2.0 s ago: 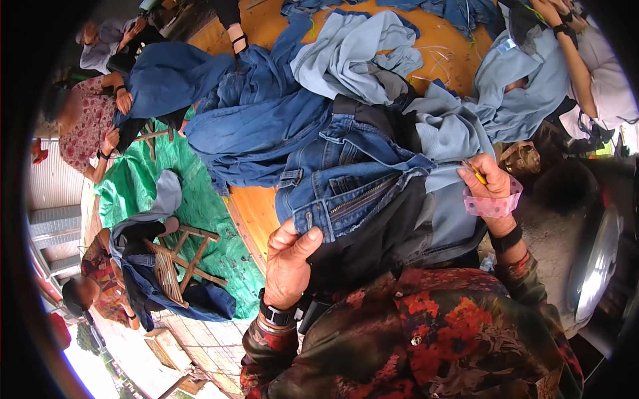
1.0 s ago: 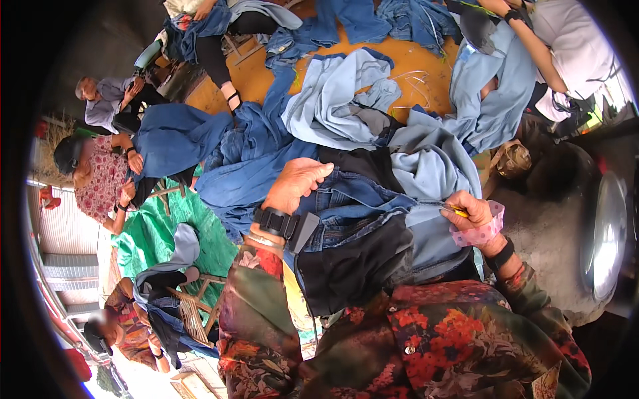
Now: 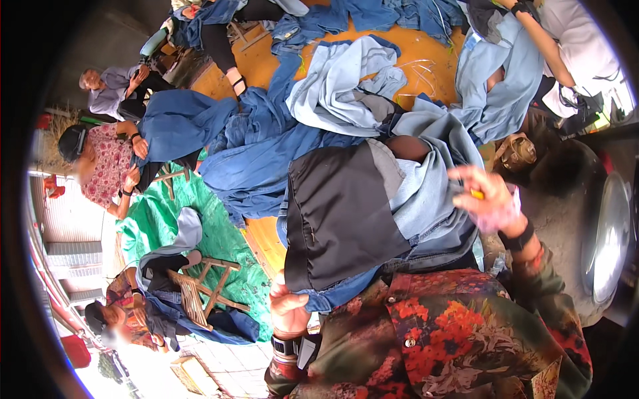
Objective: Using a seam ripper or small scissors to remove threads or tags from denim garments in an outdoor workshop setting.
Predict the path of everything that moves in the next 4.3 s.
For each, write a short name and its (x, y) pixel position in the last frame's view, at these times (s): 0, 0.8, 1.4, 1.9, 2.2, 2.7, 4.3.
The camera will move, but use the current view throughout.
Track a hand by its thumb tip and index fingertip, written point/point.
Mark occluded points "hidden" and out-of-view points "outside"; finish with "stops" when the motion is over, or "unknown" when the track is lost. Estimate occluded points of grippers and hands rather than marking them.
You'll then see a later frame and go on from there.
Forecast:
blue jeans with black pocket lining: (384, 204) (314, 133) (360, 194) (352, 187) (352, 187) (352, 185) (358, 178)
yellow-handled thread snips: (473, 192) (521, 148) (440, 212) (362, 207) (363, 193) (367, 223) (351, 182)
left hand: (305, 299)/(294, 264) (176, 202)/(166, 178) (295, 264)/(290, 254) (330, 226)/(324, 224) (325, 228)/(323, 228) (323, 199)/(320, 188) (326, 184)/(322, 181)
right hand: (456, 205)/(452, 182) (488, 145)/(499, 132) (421, 214)/(421, 205) (353, 218)/(362, 220) (347, 218)/(353, 212) (358, 236)/(371, 231) (351, 193)/(358, 175)

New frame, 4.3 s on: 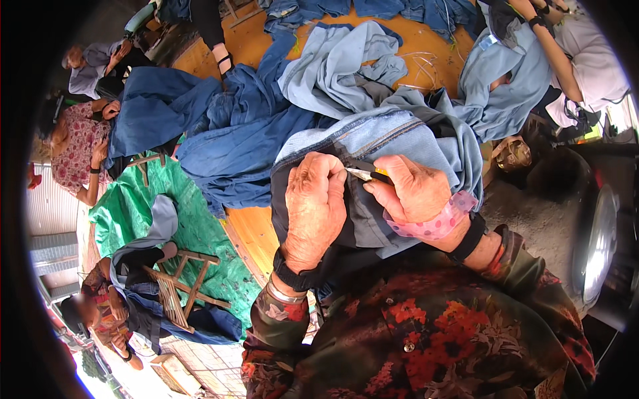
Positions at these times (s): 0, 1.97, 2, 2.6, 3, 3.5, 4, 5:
blue jeans with black pocket lining: (379, 170) (365, 184) (363, 185) (363, 192) (361, 202) (349, 206) (350, 205) (359, 205)
yellow-handled thread snips: (371, 174) (400, 172) (404, 167) (421, 161) (413, 180) (425, 156) (420, 162) (440, 191)
left hand: (339, 174)/(337, 171) (270, 220)/(267, 212) (261, 220)/(260, 212) (305, 244)/(282, 219) (311, 265)/(308, 246) (284, 261)/(285, 248) (296, 245)/(271, 222) (291, 206)/(294, 184)
right hand: (370, 187)/(381, 167) (378, 189)/(384, 188) (381, 186)/(386, 186) (398, 181)/(401, 179) (397, 190)/(398, 189) (404, 179)/(404, 176) (403, 188)/(405, 184) (418, 209)/(425, 209)

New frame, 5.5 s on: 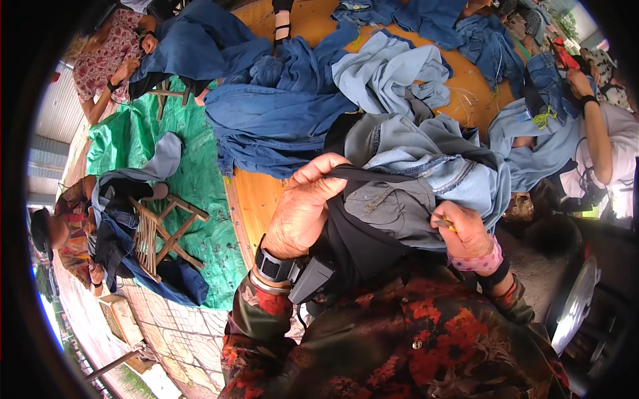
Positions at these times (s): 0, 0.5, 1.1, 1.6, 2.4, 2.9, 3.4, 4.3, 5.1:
yellow-handled thread snips: (445, 223) (422, 215) (384, 246) (400, 219) (388, 216) (383, 213) (396, 206) (382, 219) (369, 218)
right hand: (442, 227)/(438, 218) (419, 231)/(431, 204) (388, 260)/(396, 237) (391, 242)/(404, 215) (379, 234)/(392, 209) (379, 230)/(391, 209) (387, 224)/(401, 203) (376, 234)/(390, 208) (369, 234)/(378, 209)

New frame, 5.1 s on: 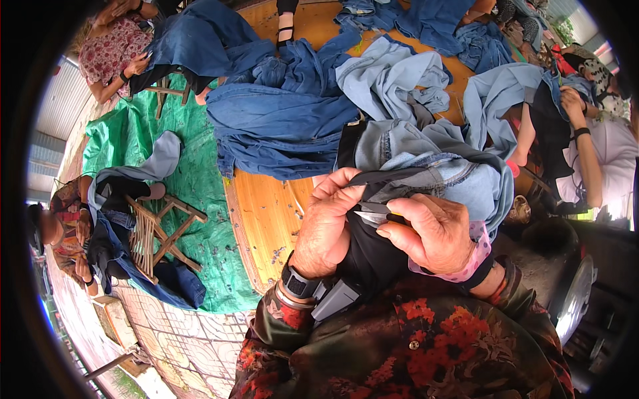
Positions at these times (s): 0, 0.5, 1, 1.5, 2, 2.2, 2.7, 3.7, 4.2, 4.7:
blue jeans with black pocket lining: (414, 193) (414, 192) (417, 190) (416, 190) (415, 191) (416, 192) (415, 194) (426, 202) (421, 197) (425, 194)
yellow-handled thread snips: (387, 215) (403, 207) (407, 208) (406, 206) (397, 215) (423, 191) (423, 205) (452, 189) (436, 200) (429, 203)
left hand: (361, 183)/(362, 174) (360, 181)/(362, 176) (362, 180)/(363, 175) (364, 180)/(365, 176) (362, 182)/(363, 177) (360, 185)/(361, 179) (351, 181)/(353, 171) (365, 206)/(356, 177) (389, 198)/(392, 190) (391, 194)/(395, 187)
right hand: (385, 232)/(397, 206) (398, 220)/(410, 199) (400, 224)/(415, 201) (399, 220)/(413, 198) (391, 230)/(404, 206) (410, 211)/(426, 190) (416, 222)/(431, 199) (438, 197)/(449, 179) (425, 220)/(440, 192) (419, 219)/(433, 199)

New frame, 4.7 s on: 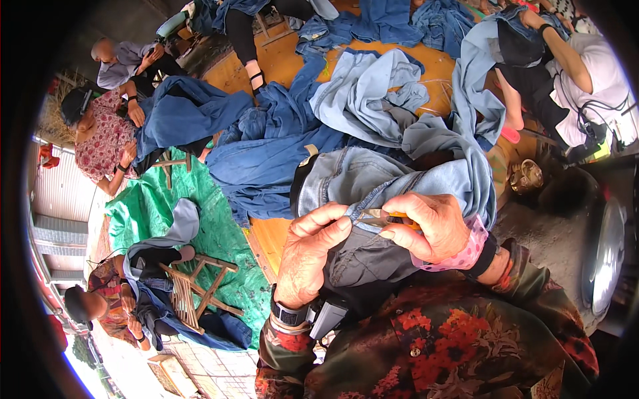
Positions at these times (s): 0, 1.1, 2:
yellow-handled thread snips: (389, 218) (389, 222) (427, 179)
left hand: (347, 222)/(352, 213) (349, 225)/(355, 214) (351, 235)/(351, 222)
right hand: (384, 235)/(391, 213) (386, 238)/(394, 215) (415, 196)/(426, 174)

